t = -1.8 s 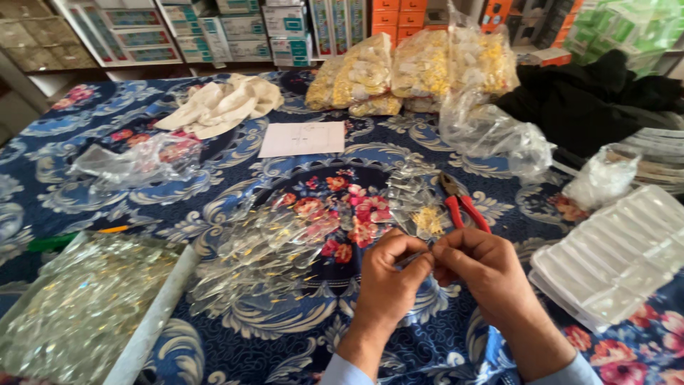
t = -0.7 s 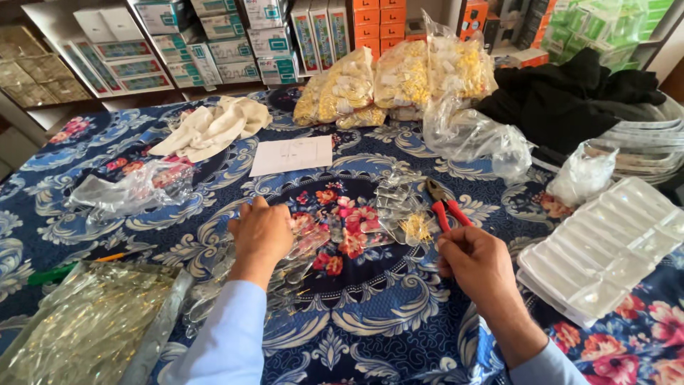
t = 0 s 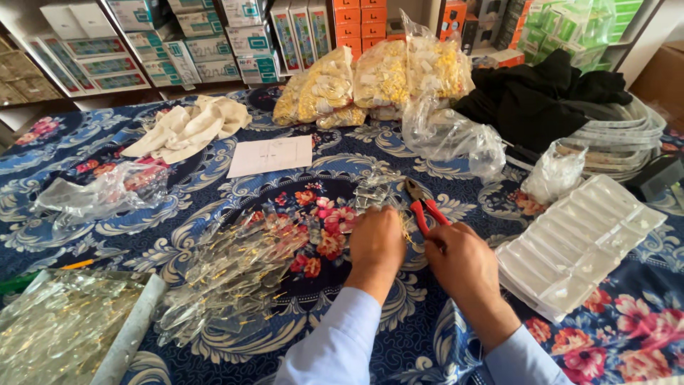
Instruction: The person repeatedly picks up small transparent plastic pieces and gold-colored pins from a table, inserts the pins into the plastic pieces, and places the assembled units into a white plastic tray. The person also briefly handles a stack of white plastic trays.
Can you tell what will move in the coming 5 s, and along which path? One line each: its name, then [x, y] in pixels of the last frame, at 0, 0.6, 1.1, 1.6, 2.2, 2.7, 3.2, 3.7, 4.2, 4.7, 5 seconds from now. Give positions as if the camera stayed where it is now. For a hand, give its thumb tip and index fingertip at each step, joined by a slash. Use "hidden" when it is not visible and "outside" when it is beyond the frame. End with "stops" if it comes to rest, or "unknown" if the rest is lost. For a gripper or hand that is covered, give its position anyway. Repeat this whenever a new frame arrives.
clear teardrop plastic piece: hidden [359, 262] [374, 257] [369, 257] [380, 255] [384, 257] [386, 260] [384, 263] stops
left hand: [392, 226]/[389, 221] [375, 260]/[373, 259] [381, 250]/[377, 253] [377, 250]/[368, 247] [378, 252]/[388, 247] [387, 254]/[392, 253] [394, 257]/[396, 252] [398, 261]/[398, 257] [397, 263]/[398, 259] [395, 266]/[394, 269] [397, 267]/[396, 265]
right hand: [428, 244]/[430, 236] [414, 245]/[420, 245] [404, 260]/[407, 251] [397, 254]/[394, 255] [405, 248]/[408, 240] [397, 255]/[402, 244] [399, 254]/[403, 244] [410, 250]/[407, 249] [410, 252]/[407, 252] [406, 258]/[403, 262] [409, 255]/[406, 258]

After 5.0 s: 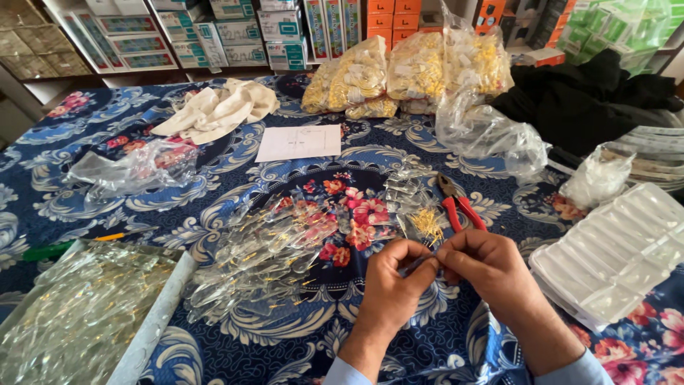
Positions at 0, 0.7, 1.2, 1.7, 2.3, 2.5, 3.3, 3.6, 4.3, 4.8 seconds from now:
clear teardrop plastic piece: [416, 262] [271, 217] hidden hidden hidden hidden hidden hidden hidden hidden
clear teardrop plastic piece: hidden [388, 233] [388, 233] [388, 233] [388, 233] [388, 233] hidden hidden [431, 240] [434, 242]
small gold pin: hidden hidden hidden hidden [439, 258] [439, 254] [446, 241] [446, 241] [448, 231] [445, 234]
left hand: [434, 264]/[433, 261] [278, 231]/[276, 227] [424, 247]/[423, 249] [430, 248]/[427, 243] [435, 254]/[428, 255] [431, 252]/[426, 251] [422, 246]/[414, 233] [405, 242]/[407, 223] [439, 246]/[439, 239] [439, 243]/[440, 243]
right hand: [445, 253]/[441, 256] [446, 244]/[444, 244] [469, 235]/[468, 236] [463, 240]/[463, 240] [446, 249]/[442, 251] [447, 249]/[443, 251] [454, 245]/[450, 247] [453, 245]/[449, 247] [459, 236]/[460, 230] [457, 241]/[459, 233]

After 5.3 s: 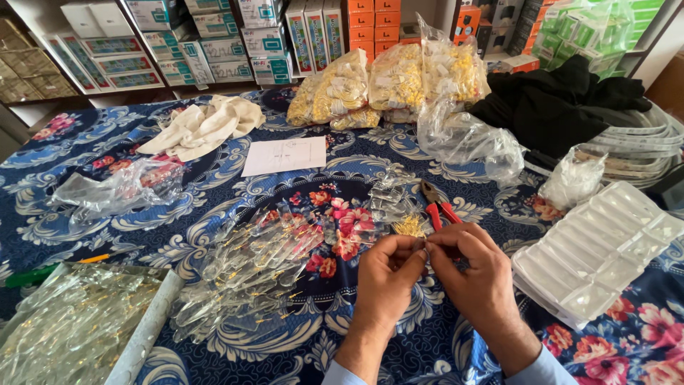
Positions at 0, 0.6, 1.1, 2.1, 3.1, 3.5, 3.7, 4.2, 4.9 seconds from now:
clear teardrop plastic piece: [415, 250] [409, 258] [408, 257] [406, 261] [243, 237] hidden hidden hidden hidden
left hand: [424, 251]/[425, 245] [427, 256]/[424, 253] [423, 256]/[419, 253] [420, 265]/[419, 261] [253, 243]/[240, 239] [401, 258]/[412, 247] [423, 253]/[420, 247] [418, 248]/[416, 244] [424, 258]/[420, 254]
right hand: [433, 248]/[434, 239] [436, 249]/[430, 248] [439, 244]/[431, 243] [436, 251]/[430, 255] [430, 247]/[426, 252] [458, 237]/[453, 240] [460, 238]/[455, 240] [451, 244]/[446, 245] [439, 247]/[434, 251]

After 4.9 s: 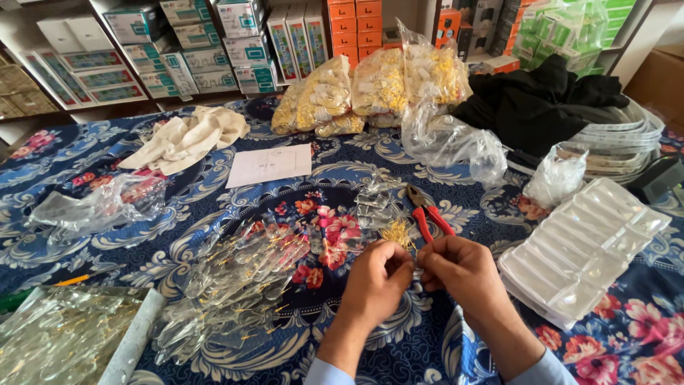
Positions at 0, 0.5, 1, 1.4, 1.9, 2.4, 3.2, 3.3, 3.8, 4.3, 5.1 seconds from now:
clear teardrop plastic piece: [352, 233] [355, 237] [358, 242] [361, 245] [411, 247] [410, 250] [406, 257] [408, 258] [404, 261] [376, 259] hidden
small gold pin: [415, 260] [417, 253] [415, 252] [414, 249] [426, 238] [419, 241] [424, 246] [424, 246] [420, 251] hidden hidden
left hand: [410, 265]/[406, 261] [352, 244]/[358, 231] [359, 262]/[347, 244] [383, 240]/[374, 236] [414, 251]/[416, 244] [414, 248]/[413, 246] [419, 259]/[421, 253] [425, 256]/[423, 254] [420, 263]/[417, 260] [394, 255]/[392, 256] [266, 245]/[255, 239]
right hand: [425, 253]/[420, 257] [428, 254]/[424, 258] [425, 254]/[420, 257] [432, 244]/[425, 246] [440, 239]/[435, 235] [430, 248]/[431, 239] [437, 243]/[430, 245] [437, 243]/[431, 245] [432, 248]/[427, 250] [427, 252]/[419, 257] [426, 255]/[431, 250]

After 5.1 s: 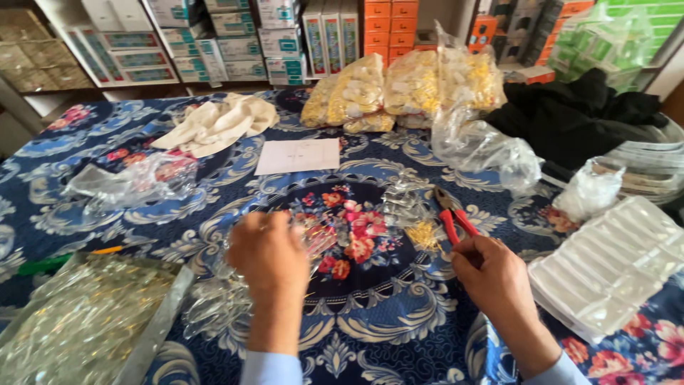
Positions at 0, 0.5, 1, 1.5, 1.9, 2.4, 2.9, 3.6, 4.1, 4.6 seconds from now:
clear teardrop plastic piece: hidden hidden hidden hidden hidden hidden hidden [404, 250] [427, 251] [434, 252]
small gold pin: hidden hidden hidden [441, 253] [443, 252] [455, 245] [451, 248] [438, 250] [446, 244] [443, 246]
left hand: [299, 233]/[289, 227] [427, 262]/[425, 261] [419, 249]/[418, 244] [433, 252]/[435, 245] [433, 247]/[433, 249] [391, 239]/[395, 227] [389, 253]/[384, 245] [411, 250]/[404, 245] [437, 255]/[436, 254] [441, 257]/[442, 255]
right hand: [455, 258]/[459, 253] [448, 256]/[451, 251] [447, 256]/[455, 254] [453, 266]/[454, 257] [451, 261]/[444, 254] [461, 250]/[456, 248] [460, 252]/[454, 250] [449, 255]/[449, 251] [455, 253]/[458, 243] [449, 257]/[453, 245]

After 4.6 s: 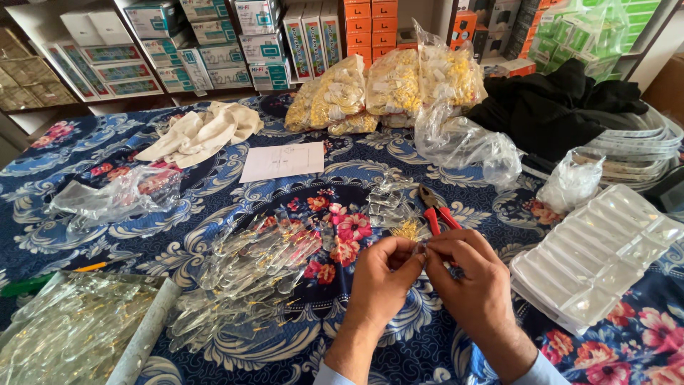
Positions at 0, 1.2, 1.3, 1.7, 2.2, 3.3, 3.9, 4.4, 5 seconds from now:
clear teardrop plastic piece: [415, 251] [409, 259] [413, 257] [406, 261] [255, 241] hidden hidden hidden hidden
left hand: [423, 256]/[424, 254] [429, 257]/[425, 254] [432, 258]/[427, 254] [424, 261]/[421, 260] [260, 247]/[258, 248] [403, 257]/[397, 256] [407, 258]/[404, 252] [404, 260]/[407, 246] [417, 250]/[419, 240]
right hand: [429, 256]/[432, 244] [441, 246]/[436, 246] [443, 244]/[438, 244] [441, 248]/[433, 251] [424, 257]/[423, 258] [427, 258]/[437, 260] [423, 275]/[428, 267] [428, 273]/[432, 265] [435, 255]/[432, 258]

